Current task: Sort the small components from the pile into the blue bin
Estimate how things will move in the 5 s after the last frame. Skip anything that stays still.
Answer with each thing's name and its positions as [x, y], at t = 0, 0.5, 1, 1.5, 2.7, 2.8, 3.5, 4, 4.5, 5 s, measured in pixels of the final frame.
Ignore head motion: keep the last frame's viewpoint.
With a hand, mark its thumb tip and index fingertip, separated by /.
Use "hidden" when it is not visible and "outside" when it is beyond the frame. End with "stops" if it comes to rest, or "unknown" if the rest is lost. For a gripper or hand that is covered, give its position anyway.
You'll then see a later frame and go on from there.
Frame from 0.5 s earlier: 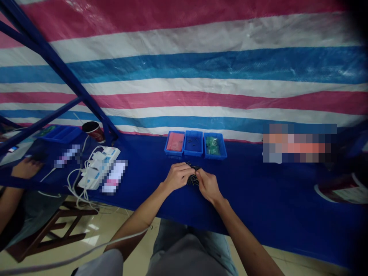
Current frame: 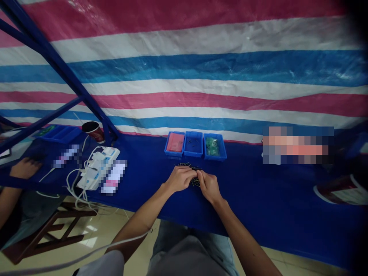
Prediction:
left hand: [195, 175]/[195, 179] [195, 174]/[189, 180] [193, 172]/[188, 179] [192, 169]/[194, 173] [192, 169]/[193, 171] [192, 169]/[192, 171] [192, 169]/[190, 173] [193, 170]/[193, 170] stops
right hand: [198, 173]/[199, 182] [197, 174]/[197, 183] [197, 173]/[197, 181] [197, 172]/[193, 171] [198, 171]/[195, 174] [198, 171]/[196, 174] [197, 171]/[194, 173] stops

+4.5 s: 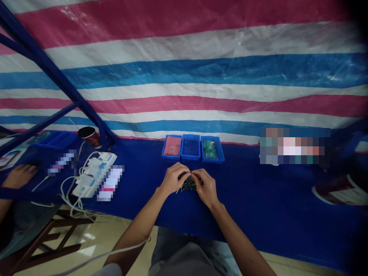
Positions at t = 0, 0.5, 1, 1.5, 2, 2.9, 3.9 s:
right hand: [194, 175]/[191, 174] [194, 175]/[191, 176] [195, 174]/[197, 183] [195, 173]/[195, 181] [194, 174]/[192, 178] stops

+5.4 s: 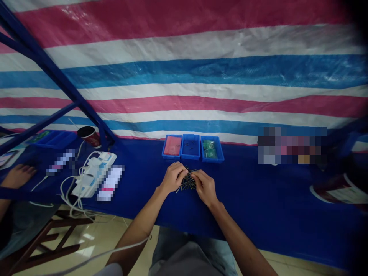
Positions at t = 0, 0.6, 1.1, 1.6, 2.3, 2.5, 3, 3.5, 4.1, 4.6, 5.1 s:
small metal nail: [190, 173] [200, 153] hidden hidden hidden hidden hidden hidden hidden hidden hidden
left hand: [187, 170]/[185, 176] [177, 161]/[178, 166] [179, 162]/[180, 167] [180, 163]/[181, 168] [189, 171]/[191, 168] [191, 175]/[192, 173] stops
right hand: [194, 175]/[190, 176] [200, 155]/[200, 151] [202, 172]/[199, 170] [201, 172]/[199, 172] [198, 173]/[195, 173] [198, 173]/[195, 174] [195, 176]/[192, 174] [195, 176]/[192, 175] [196, 176]/[194, 179] [194, 177]/[192, 175] [195, 176]/[192, 176]

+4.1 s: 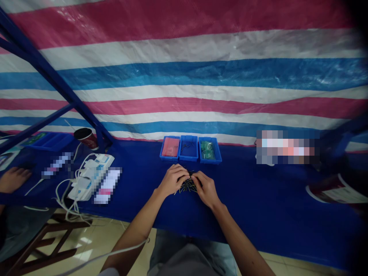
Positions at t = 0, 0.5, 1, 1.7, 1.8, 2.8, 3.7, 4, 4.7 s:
right hand: [194, 177]/[191, 180] [191, 179]/[189, 176] [193, 178]/[189, 178] [195, 177]/[197, 186] [195, 177]/[194, 179] [193, 177]/[191, 176] stops

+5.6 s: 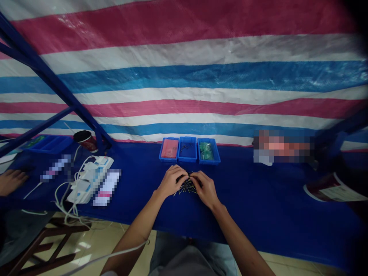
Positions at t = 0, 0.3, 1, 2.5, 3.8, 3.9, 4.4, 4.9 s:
small metal nail: [189, 176] [189, 176] [189, 176] [185, 183] [170, 199] [168, 208] stops
left hand: [188, 176]/[188, 178] [188, 176]/[188, 178] [188, 176]/[188, 177] [168, 155]/[172, 162] [165, 154]/[163, 163] stops
right hand: [193, 178]/[190, 177] [193, 177]/[190, 180] [193, 177]/[190, 180] [188, 185]/[187, 188] [177, 202]/[172, 204] [176, 206]/[170, 208] [179, 206]/[171, 209] [180, 208]/[176, 215]

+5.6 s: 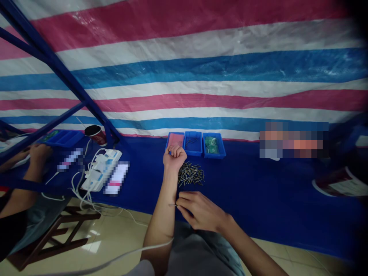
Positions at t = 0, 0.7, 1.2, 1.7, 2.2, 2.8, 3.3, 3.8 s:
small metal nail: [173, 204] [199, 151] hidden hidden hidden hidden hidden hidden
small metal nail: hidden hidden hidden [189, 162] [187, 154] [193, 161] [193, 164] [193, 164]
left hand: [172, 144]/[170, 152] [171, 156]/[172, 161] [181, 162]/[183, 159] [188, 162]/[188, 161] [188, 155]/[188, 156] [190, 160]/[189, 160] [190, 163]/[190, 164] [191, 165]/[191, 166]
right hand: [181, 201]/[182, 208] [200, 150]/[202, 153] [205, 154]/[205, 158] [203, 159]/[203, 163] [203, 161]/[202, 165] [197, 165]/[194, 162] [197, 166]/[194, 164] [196, 166]/[192, 165]

